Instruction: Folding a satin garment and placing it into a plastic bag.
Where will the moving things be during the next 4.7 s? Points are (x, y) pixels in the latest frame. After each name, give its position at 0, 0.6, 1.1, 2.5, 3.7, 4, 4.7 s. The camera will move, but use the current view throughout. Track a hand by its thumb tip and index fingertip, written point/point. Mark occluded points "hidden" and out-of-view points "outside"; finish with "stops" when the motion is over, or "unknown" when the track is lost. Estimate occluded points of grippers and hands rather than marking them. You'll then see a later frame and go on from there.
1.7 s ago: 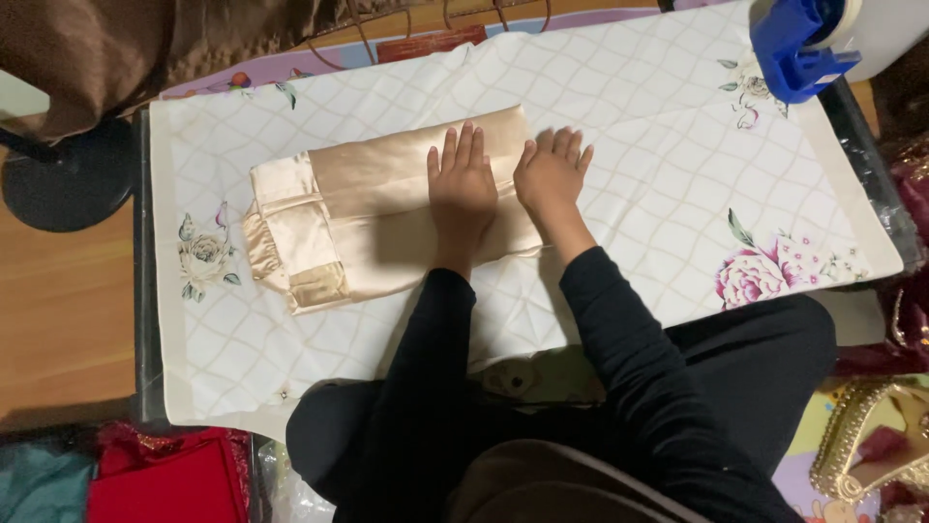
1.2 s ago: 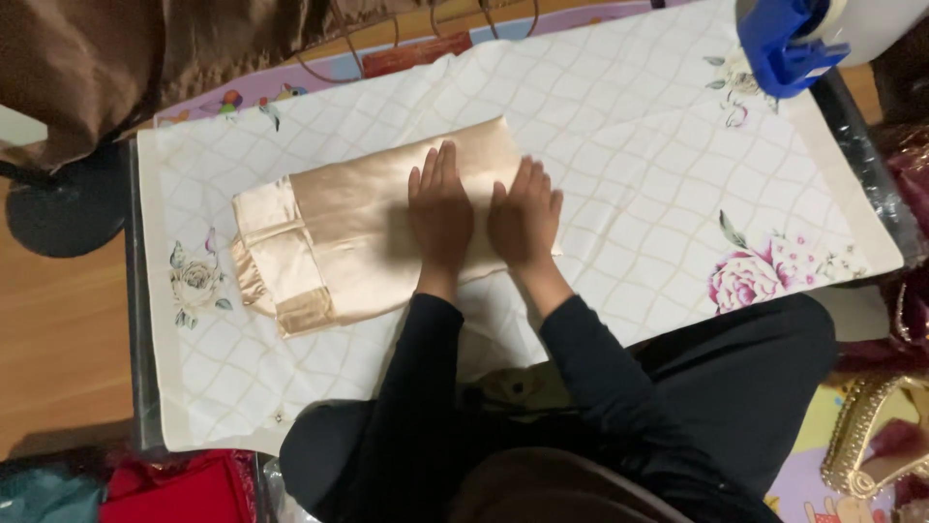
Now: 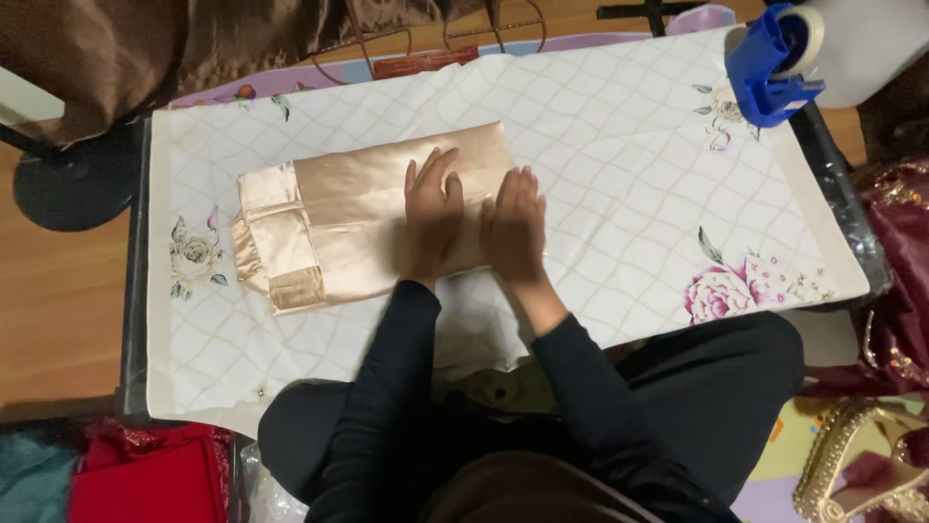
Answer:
left hand: (454, 177)/(460, 154) (513, 159)/(523, 158) (498, 133)/(501, 122) (506, 167)/(519, 148) (502, 169)/(510, 147) (490, 153)/(477, 126) (480, 190)/(481, 164)
right hand: (487, 202)/(516, 168) (488, 202)/(523, 179) (487, 205)/(525, 175) (491, 206)/(524, 171) (486, 211)/(521, 181) (490, 216)/(529, 183) (482, 202)/(487, 159)

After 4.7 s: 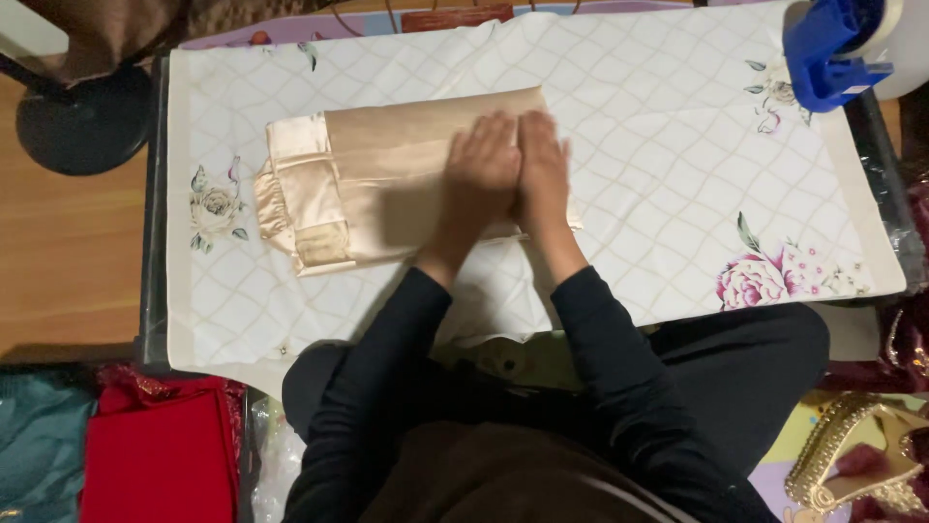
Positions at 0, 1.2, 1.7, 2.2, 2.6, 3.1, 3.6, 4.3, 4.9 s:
left hand: (516, 146)/(520, 118) (484, 230)/(500, 182) (467, 228)/(502, 188) (417, 209)/(439, 184) (462, 211)/(459, 162) (432, 211)/(423, 173) (470, 213)/(475, 173) (363, 196)/(330, 163) (333, 211)/(299, 188)
right hand: (514, 161)/(523, 114) (493, 181)/(482, 146) (517, 223)/(489, 171) (525, 223)/(498, 172) (451, 201)/(440, 170) (496, 198)/(519, 153) (475, 175)/(467, 135) (464, 186)/(469, 144) (337, 206)/(308, 158)

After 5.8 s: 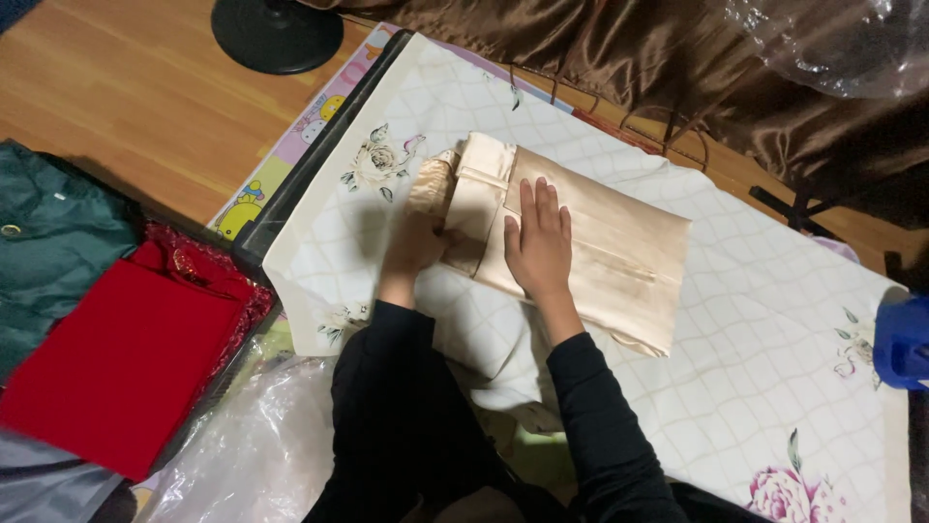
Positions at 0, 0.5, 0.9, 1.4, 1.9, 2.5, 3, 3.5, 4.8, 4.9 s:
left hand: (455, 237)/(446, 239) (462, 220)/(457, 230) (552, 213)/(552, 184) (472, 173)/(465, 156) (543, 186)/(530, 169) (485, 150)/(478, 129) (522, 198)/(521, 181) (514, 207)/(528, 184) (573, 230)/(583, 199) (556, 222)/(561, 200)
right hand: (507, 221)/(525, 181) (511, 224)/(528, 187) (514, 245)/(529, 207) (505, 232)/(528, 194) (511, 244)/(532, 199) (510, 236)/(534, 199) (505, 249)/(527, 198) (595, 234)/(613, 221) (569, 228)/(579, 204) (587, 224)/(594, 204)

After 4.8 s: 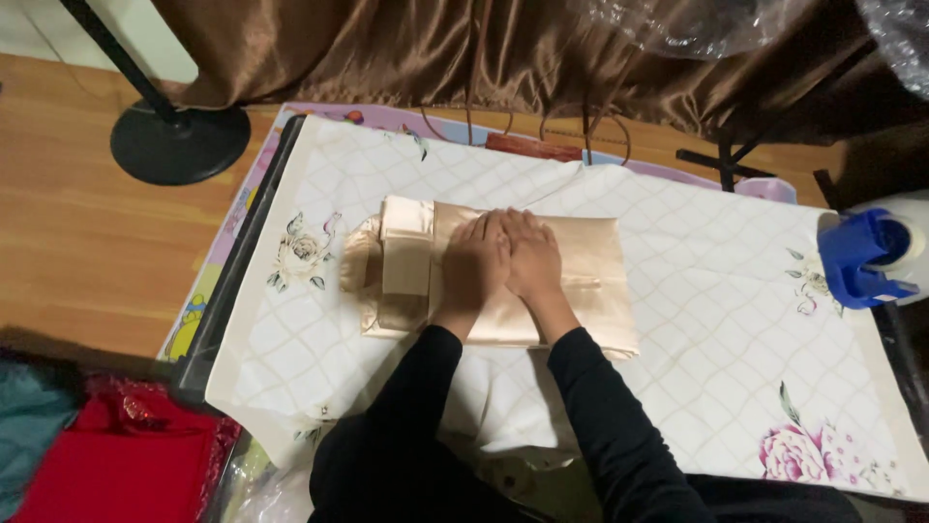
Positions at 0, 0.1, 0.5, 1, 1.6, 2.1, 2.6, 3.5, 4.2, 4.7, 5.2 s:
left hand: (501, 242)/(500, 211) (483, 240)/(480, 218) (454, 215)/(448, 179) (490, 251)/(494, 221) (506, 257)/(506, 223) (502, 277)/(504, 242) (449, 257)/(423, 270) (433, 303)/(420, 296) (530, 256)/(540, 229) (531, 278)/(532, 242) (513, 265)/(517, 236)
right hand: (497, 241)/(501, 214) (513, 231)/(516, 209) (587, 228)/(601, 209) (523, 245)/(528, 217) (559, 255)/(563, 228) (556, 282)/(570, 246) (587, 275)/(598, 252) (520, 297)/(516, 259) (578, 250)/(582, 221) (540, 276)/(544, 242) (560, 269)/(575, 237)

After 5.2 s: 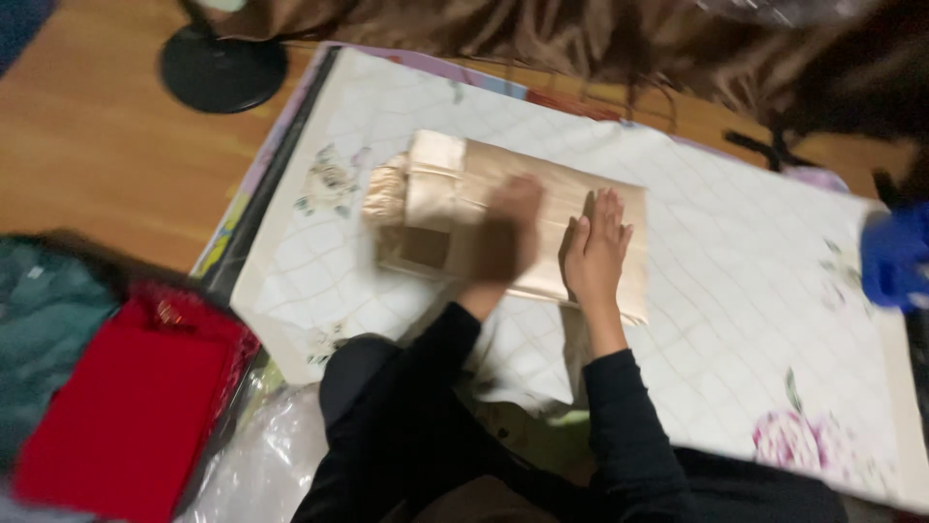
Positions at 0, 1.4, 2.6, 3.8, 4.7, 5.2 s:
left hand: (535, 211)/(543, 183) (472, 213)/(462, 175) (364, 264)/(312, 233) (292, 508)/(199, 510) (259, 516)/(253, 509) (213, 512)/(208, 519)
right hand: (582, 220)/(602, 190) (515, 218)/(541, 184) (366, 267)/(367, 210) (271, 489)/(204, 452) (277, 504)/(227, 499) (242, 494)/(229, 501)

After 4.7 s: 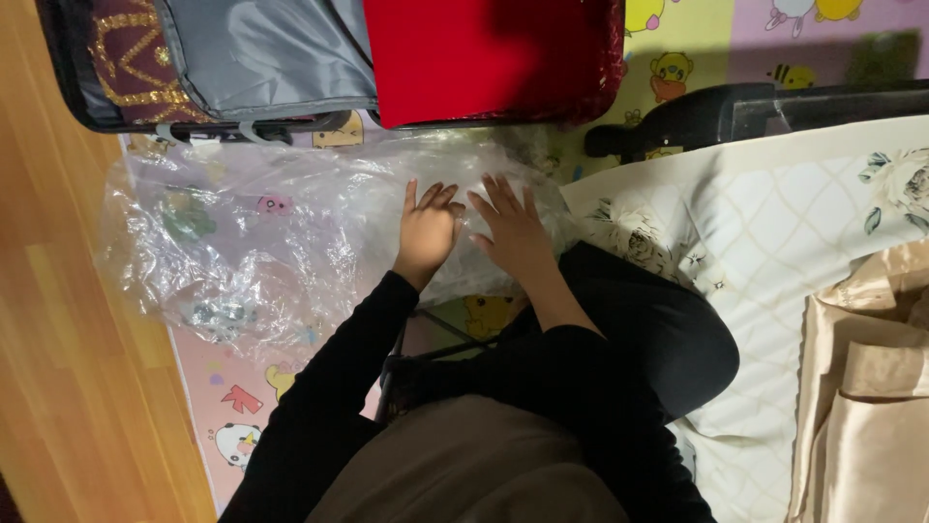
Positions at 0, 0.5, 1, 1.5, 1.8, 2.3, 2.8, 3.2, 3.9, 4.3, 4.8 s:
clear plastic bag: (421, 203) (428, 214) (425, 220) (428, 218) (426, 220) (422, 222) (401, 214) (410, 204) (421, 167) (445, 147) (467, 158)
left hand: (459, 223)/(461, 213) (472, 200)/(465, 198) (493, 291)/(494, 249) (443, 251)/(451, 240) (450, 265)/(418, 211) (422, 250)/(426, 231) (459, 228)/(459, 215) (428, 185)/(434, 184) (532, 213)/(542, 190) (416, 206)/(402, 174) (428, 221)/(433, 218)
right hand: (476, 239)/(471, 193) (483, 209)/(474, 200) (493, 205)/(486, 197) (490, 207)/(483, 201) (494, 202)/(489, 198) (493, 203)/(489, 199) (487, 201)/(507, 167) (513, 186)/(507, 167) (557, 179)/(534, 162) (602, 156)/(600, 151) (579, 161)/(587, 145)

